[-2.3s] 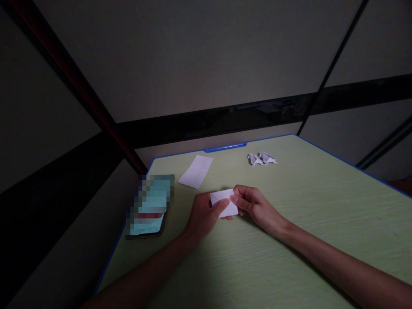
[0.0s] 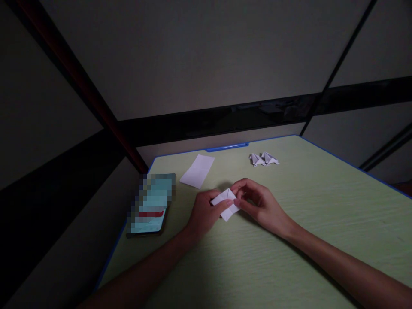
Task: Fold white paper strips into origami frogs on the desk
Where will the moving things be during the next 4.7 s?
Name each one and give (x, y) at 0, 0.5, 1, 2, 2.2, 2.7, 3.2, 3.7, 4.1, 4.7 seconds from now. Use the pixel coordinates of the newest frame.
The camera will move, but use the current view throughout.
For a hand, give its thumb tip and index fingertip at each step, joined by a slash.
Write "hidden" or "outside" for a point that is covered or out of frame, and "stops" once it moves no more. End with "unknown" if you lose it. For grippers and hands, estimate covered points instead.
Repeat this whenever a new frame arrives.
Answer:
partly folded white origami paper: (227, 203) (228, 207) (228, 207) (231, 199) (230, 198) (228, 197) (228, 199) (220, 194) stops
left hand: (234, 201)/(229, 208) (234, 205)/(227, 213) (234, 205)/(227, 213) (236, 203)/(236, 199) (234, 199)/(235, 196) (232, 197)/(233, 198) (234, 199)/(236, 201) (226, 191)/(226, 195) (230, 194)/(230, 194) (232, 197)/(230, 197)
right hand: (235, 201)/(232, 193) (232, 201)/(233, 199) (231, 201)/(233, 195) (235, 192)/(238, 195) (232, 201)/(235, 199) (232, 205)/(234, 210) (233, 209)/(233, 213) (231, 200)/(235, 202) (234, 200)/(236, 202) (234, 199)/(235, 199)

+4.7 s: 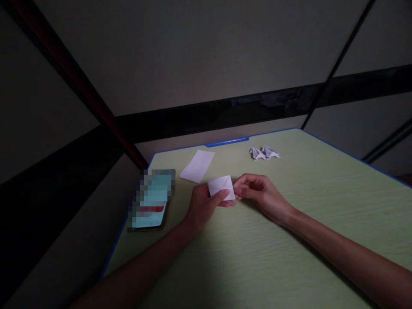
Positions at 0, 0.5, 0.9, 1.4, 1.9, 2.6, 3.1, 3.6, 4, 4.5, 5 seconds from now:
partly folded white origami paper: (222, 189) (223, 191) (223, 191) (223, 191) (225, 195) (231, 198) (231, 201) (233, 202) (235, 206) (232, 201) (233, 198)
left hand: (232, 191)/(231, 190) (234, 193)/(234, 194) (234, 193)/(234, 196) (234, 194)/(233, 197) (233, 193)/(236, 200) (236, 197)/(243, 206) (240, 201)/(240, 208) (237, 203)/(242, 210) (240, 207)/(242, 213) (237, 203)/(244, 211) (229, 188)/(228, 199)
right hand: (234, 192)/(236, 192) (232, 198)/(235, 197) (231, 196)/(238, 199) (230, 204)/(239, 203) (232, 197)/(242, 206) (237, 198)/(244, 208) (238, 205)/(239, 218) (239, 205)/(239, 217) (238, 209)/(241, 225) (246, 208)/(240, 216) (233, 204)/(238, 210)

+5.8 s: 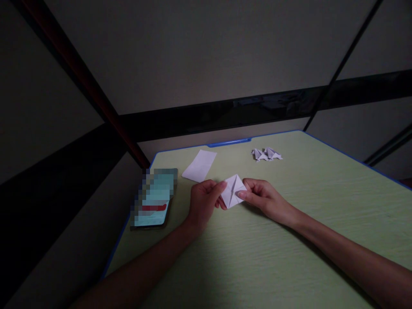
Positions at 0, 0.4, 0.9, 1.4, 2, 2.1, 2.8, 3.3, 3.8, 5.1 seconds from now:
partly folded white origami paper: (233, 191) (232, 191) (232, 191) (235, 183) (235, 196) (233, 195) (232, 191) (232, 193) (229, 192) (235, 200)
left hand: (227, 182)/(223, 198) (225, 181)/(222, 198) (223, 181)/(216, 199) (225, 182)/(226, 199) (237, 193)/(235, 198) (236, 191)/(236, 195) (237, 192)/(237, 191) (238, 195)/(240, 196) (237, 194)/(238, 198) (241, 201)/(244, 210)
right hand: (237, 193)/(251, 199) (238, 189)/(254, 197) (236, 188)/(252, 197) (244, 179)/(241, 184) (240, 189)/(242, 181) (240, 190)/(246, 182) (240, 189)/(243, 184) (239, 194)/(242, 195) (240, 191)/(237, 191) (245, 204)/(255, 204)

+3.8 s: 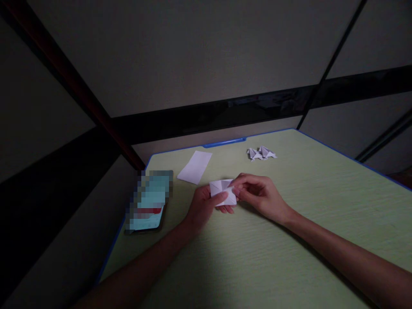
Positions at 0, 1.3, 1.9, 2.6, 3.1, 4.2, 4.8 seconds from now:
partly folded white origami paper: (223, 192) (229, 201) (229, 203) (225, 197) (226, 198) (228, 203) (228, 202)
left hand: (231, 194)/(233, 198) (234, 202)/(238, 210) (235, 201)/(236, 214) (232, 194)/(234, 205) (234, 195)/(236, 209) (233, 203)/(239, 215) (235, 202)/(239, 212)
right hand: (234, 191)/(231, 192) (238, 205)/(248, 204) (238, 206)/(249, 206) (234, 195)/(241, 197) (234, 198)/(244, 199) (234, 203)/(239, 209) (232, 203)/(241, 210)

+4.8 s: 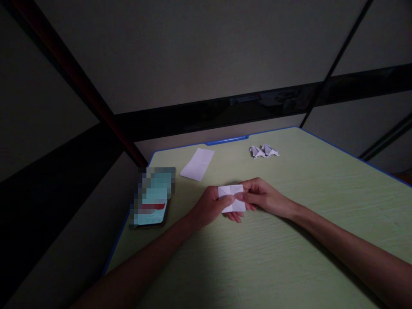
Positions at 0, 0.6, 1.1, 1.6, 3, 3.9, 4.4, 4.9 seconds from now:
left hand: (238, 198)/(243, 208) (241, 204)/(237, 205) (240, 197)/(240, 199) (239, 200)/(240, 201) (238, 198)/(243, 202) (237, 197)/(238, 203) stops
right hand: (236, 199)/(245, 206) (245, 204)/(250, 210) (241, 189)/(236, 181) (241, 194)/(236, 193) (235, 194)/(239, 194) (234, 189)/(237, 192) stops

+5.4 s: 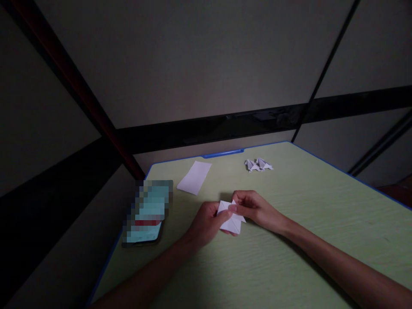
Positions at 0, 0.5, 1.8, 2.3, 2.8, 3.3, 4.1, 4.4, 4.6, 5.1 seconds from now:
partly folded white origami paper: (230, 216) (231, 217) (230, 216) (229, 215) (231, 216) (227, 209) (227, 206) (225, 206) (228, 209) (228, 209)
left hand: (236, 210)/(237, 222) (238, 212)/(239, 221) (237, 214)/(237, 219) (238, 215)/(238, 218) (237, 216)/(236, 219) (233, 209)/(232, 214) (231, 205)/(230, 209) (229, 204)/(227, 211) (230, 206)/(227, 213) (233, 210)/(234, 211)
right hand: (228, 210)/(238, 211) (232, 200)/(239, 214) (231, 208)/(242, 220) (232, 204)/(240, 215) (237, 199)/(244, 213) (233, 220)/(237, 222) (231, 206)/(230, 200) (233, 205)/(232, 194) (231, 207)/(233, 199) (233, 205)/(237, 207)

